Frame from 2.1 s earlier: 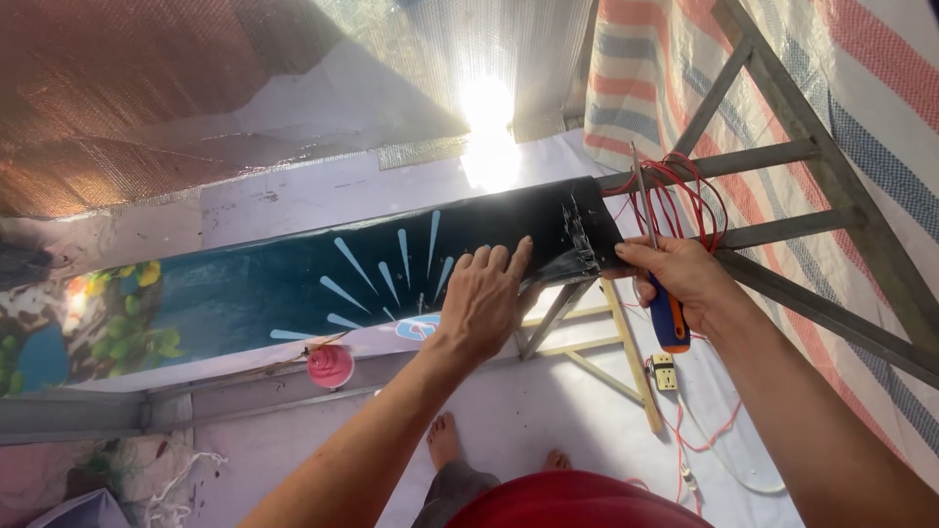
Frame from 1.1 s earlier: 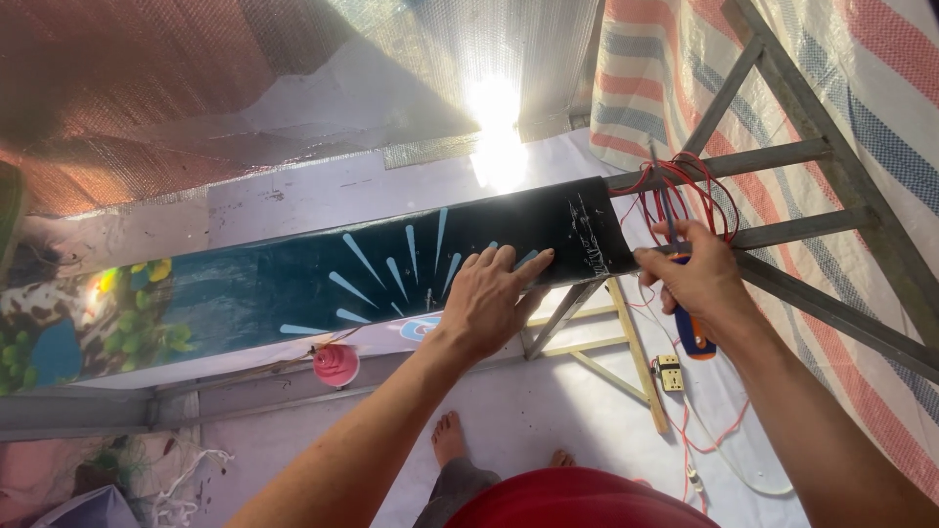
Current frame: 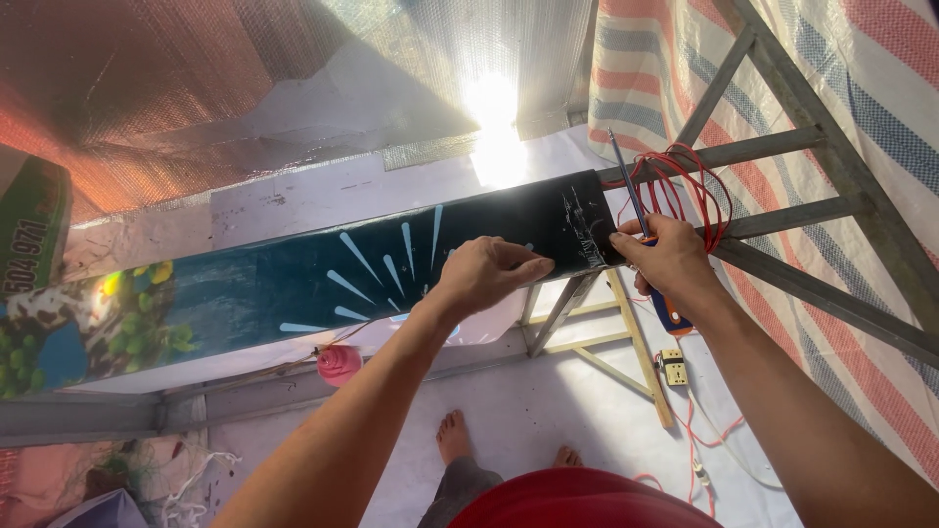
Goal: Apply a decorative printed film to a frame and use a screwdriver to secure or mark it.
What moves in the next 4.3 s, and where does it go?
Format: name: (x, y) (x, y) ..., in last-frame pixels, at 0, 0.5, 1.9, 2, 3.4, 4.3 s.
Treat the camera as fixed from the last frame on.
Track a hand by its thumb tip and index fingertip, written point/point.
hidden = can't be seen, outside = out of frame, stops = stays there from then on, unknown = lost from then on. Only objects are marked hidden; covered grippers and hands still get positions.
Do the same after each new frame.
screwdriver with blue and orange handle: (648, 245) (617, 229) (629, 239) (629, 238) (505, 272) (425, 267)
left hand: (543, 264)/(544, 266) (538, 278)/(551, 266) (471, 308)/(489, 293) (471, 317)/(490, 292) (388, 286)/(402, 234) (370, 264)/(400, 237)
right hand: (621, 240)/(626, 237) (584, 239)/(593, 224) (594, 255)/(598, 235) (595, 255)/(599, 235) (482, 292)/(480, 276) (399, 282)/(399, 271)

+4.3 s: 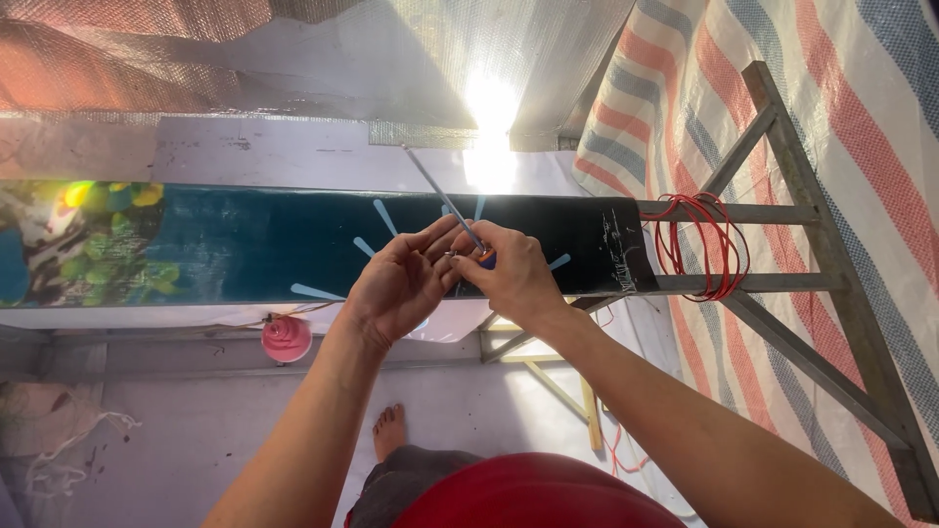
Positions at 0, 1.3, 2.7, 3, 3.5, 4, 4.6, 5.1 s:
screwdriver with blue and orange handle: (483, 251) (568, 267) (545, 270) (542, 264) (542, 262) (544, 260) stops
small metal screw: (449, 255) (519, 279) hidden hidden hidden hidden hidden hidden
left hand: (422, 236)/(450, 215) (496, 273)/(508, 269) (495, 300)/(496, 297) (497, 302)/(504, 295) (497, 300)/(504, 292) (498, 295)/(503, 288) (495, 290)/(505, 287) (501, 285)/(504, 289)
right hand: (454, 261)/(454, 249) (541, 279)/(535, 276) (525, 284)/(525, 286) (522, 282)/(523, 283) (523, 281)/(523, 280) (521, 277)/(522, 273) stops

